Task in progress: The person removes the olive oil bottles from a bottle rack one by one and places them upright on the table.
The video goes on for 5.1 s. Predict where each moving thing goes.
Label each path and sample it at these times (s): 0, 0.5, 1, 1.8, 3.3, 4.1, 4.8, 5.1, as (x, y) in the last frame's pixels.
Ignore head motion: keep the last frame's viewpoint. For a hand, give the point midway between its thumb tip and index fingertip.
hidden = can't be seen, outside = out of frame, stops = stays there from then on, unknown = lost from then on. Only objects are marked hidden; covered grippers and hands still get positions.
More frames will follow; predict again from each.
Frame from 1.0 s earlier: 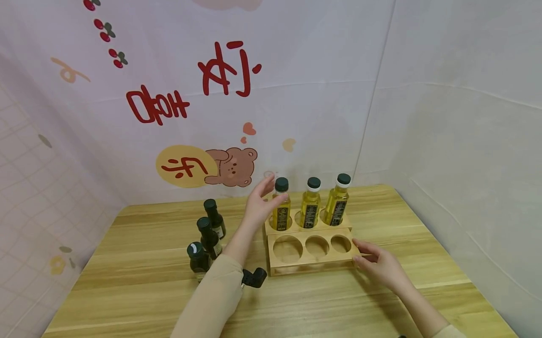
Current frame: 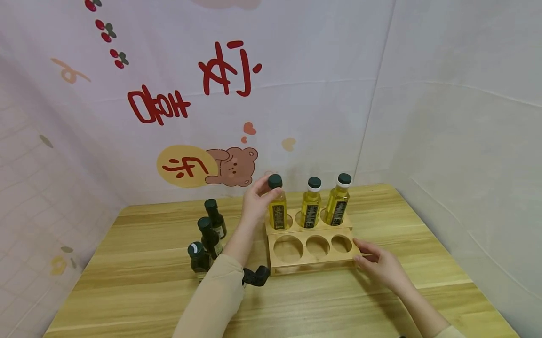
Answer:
yellow olive oil bottle: (278, 204) (264, 196) (246, 204) (241, 210) stops
left hand: (279, 182) (265, 171) (247, 179) (241, 186) (232, 197) (254, 210) (285, 210) (298, 205)

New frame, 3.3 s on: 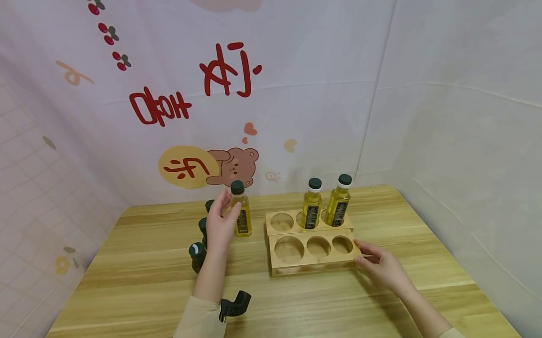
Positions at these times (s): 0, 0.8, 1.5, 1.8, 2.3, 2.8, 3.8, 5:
yellow olive oil bottle: (312, 205) (312, 205) (312, 205) (312, 205) (312, 205) (312, 205) (312, 205) (300, 196)
left hand: (232, 198) (255, 211) (286, 210) (298, 205) (307, 195) (311, 187) (317, 185) (302, 173)

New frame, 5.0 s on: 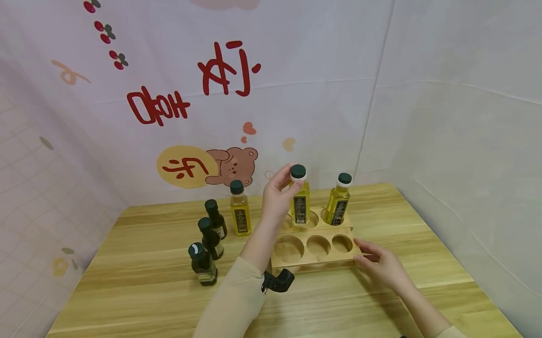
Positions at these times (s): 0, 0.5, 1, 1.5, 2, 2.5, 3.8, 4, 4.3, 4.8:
yellow olive oil bottle: (300, 196) (296, 204) (285, 210) (265, 209) (248, 215) (243, 224) (238, 231) stops
left hand: (302, 172) (299, 181) (287, 185) (265, 186) (247, 191) (241, 200) (235, 207) (235, 207) (235, 207) (228, 205)

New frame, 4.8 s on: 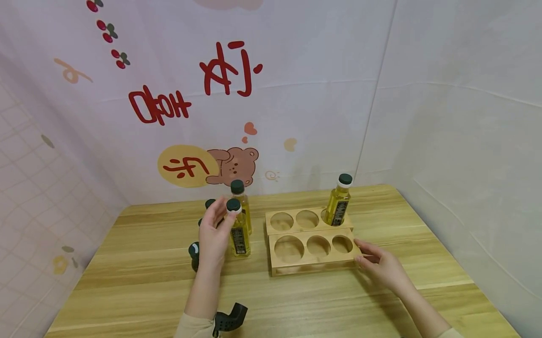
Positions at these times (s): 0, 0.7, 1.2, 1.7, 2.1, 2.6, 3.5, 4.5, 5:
left hand: (229, 205) (233, 218) (250, 223) (277, 220) (298, 216) (318, 212) (338, 188) (352, 185) (351, 189)

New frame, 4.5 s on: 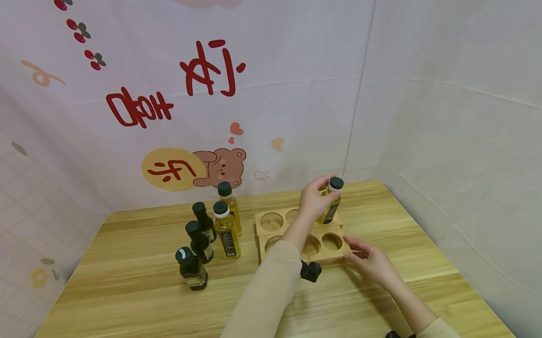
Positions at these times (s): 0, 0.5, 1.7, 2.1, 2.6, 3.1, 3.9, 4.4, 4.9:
yellow olive oil bottle: (330, 202) (329, 204) (314, 203) (307, 217) (296, 232) (281, 245) (242, 253) (229, 258) (227, 260)
left hand: (340, 182) (339, 187) (320, 177) (315, 190) (302, 205) (284, 218) (238, 229) (225, 234) (224, 238)

